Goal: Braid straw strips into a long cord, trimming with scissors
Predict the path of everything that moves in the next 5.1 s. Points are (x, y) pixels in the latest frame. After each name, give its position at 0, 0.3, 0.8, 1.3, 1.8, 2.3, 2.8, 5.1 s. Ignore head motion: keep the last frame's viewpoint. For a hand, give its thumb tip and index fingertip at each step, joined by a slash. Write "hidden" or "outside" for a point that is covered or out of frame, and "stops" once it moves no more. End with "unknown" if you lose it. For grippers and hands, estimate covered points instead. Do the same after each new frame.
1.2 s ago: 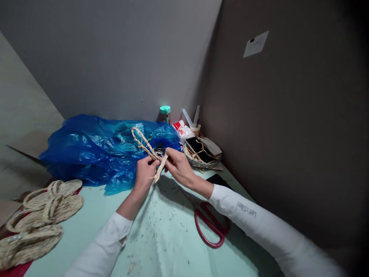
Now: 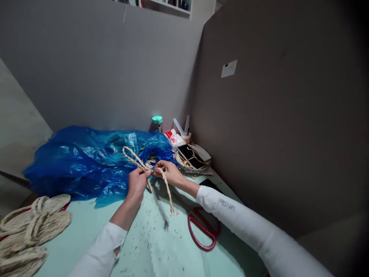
braided straw cord: (137, 159) (137, 162) (132, 160) (124, 162) (138, 149) (165, 151) (154, 159) hidden

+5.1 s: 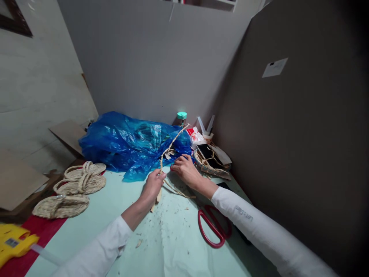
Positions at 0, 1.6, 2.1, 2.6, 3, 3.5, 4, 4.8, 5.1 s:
braided straw cord: hidden (174, 146) (172, 150) (172, 153) (169, 155) (178, 155) (175, 157) (168, 154) (167, 154)
right hand: (171, 170)/(172, 173) (177, 156)/(174, 155) (173, 162)/(174, 161) (175, 165)/(171, 168) (176, 168)/(175, 171) (178, 170)/(176, 174) (177, 175)/(174, 179) (173, 169)/(171, 167) (174, 171)/(171, 167)

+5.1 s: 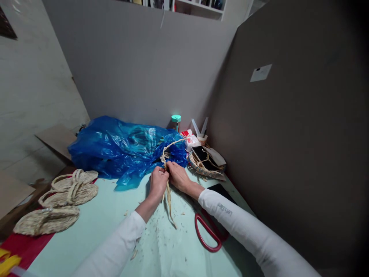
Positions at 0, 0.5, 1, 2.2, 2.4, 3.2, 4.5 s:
braided straw cord: (163, 158) (163, 158) (166, 156) (164, 162) stops
right hand: (170, 175)/(167, 171) (170, 174)/(167, 175) (168, 168)/(166, 168) (175, 173)/(179, 170) (176, 173)/(180, 172) (175, 197)/(175, 189) (176, 195)/(177, 183)

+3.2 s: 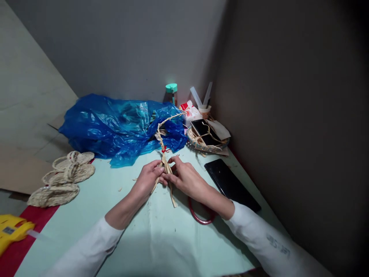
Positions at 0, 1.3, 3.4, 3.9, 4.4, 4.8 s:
left hand: (170, 167)/(170, 165) (158, 162)/(153, 165) (159, 166)/(148, 173) (143, 123)/(145, 120) (139, 121)/(143, 120) (135, 105)/(135, 101)
right hand: (166, 174)/(167, 166) (169, 172)/(172, 160) unknown

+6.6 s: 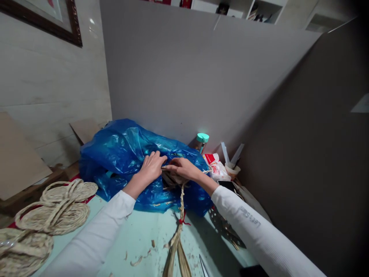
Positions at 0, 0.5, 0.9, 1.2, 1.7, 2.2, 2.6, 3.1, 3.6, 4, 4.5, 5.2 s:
dried straw strip: hidden hidden hidden (173, 165) (176, 165) (174, 164) (178, 166) (181, 163) (180, 168) (187, 165) (220, 176) (182, 219)
left hand: (159, 166)/(166, 162) (158, 166)/(163, 165) (170, 168)/(171, 169) (164, 175)/(166, 174) (170, 167)/(170, 169) (164, 170)/(166, 172) (164, 169)/(166, 170) (164, 168)/(165, 170) (172, 168)/(174, 167) (166, 168)/(168, 169) (168, 178)/(179, 168) (206, 245)/(203, 233)
right hand: (171, 166)/(170, 167) (177, 181)/(175, 178) (177, 174)/(177, 172) (177, 168)/(177, 169) (180, 170)/(178, 166) (179, 166)/(180, 156) (189, 166)/(189, 155) (197, 162)/(192, 155) (181, 170)/(179, 158) (205, 162)/(198, 159) (276, 202)/(273, 190) outside/(237, 269)

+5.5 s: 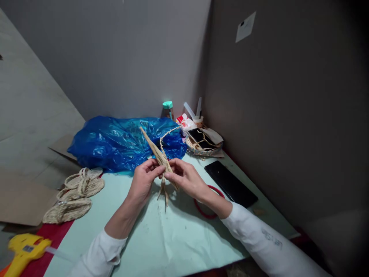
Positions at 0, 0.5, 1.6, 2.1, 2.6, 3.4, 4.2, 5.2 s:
dried straw strip: (158, 152) (157, 156) (168, 163) (152, 162) (152, 154) (179, 167) (175, 176) (140, 181)
dried straw strip: hidden hidden hidden (184, 150) (226, 124) (221, 156) stops
left hand: (167, 165)/(166, 163) (165, 167)/(167, 166) (167, 172)/(166, 177) (152, 164)/(151, 167) (155, 159)/(152, 162) (179, 170)/(180, 170) (179, 179)/(176, 180) (141, 174)/(145, 179)
right hand: (166, 173)/(165, 169) (168, 170)/(168, 175) (168, 170)/(169, 171) (181, 154)/(186, 155) (226, 130)/(225, 139) (179, 167)/(178, 168) (172, 175)/(179, 182) (235, 142)/(232, 147)

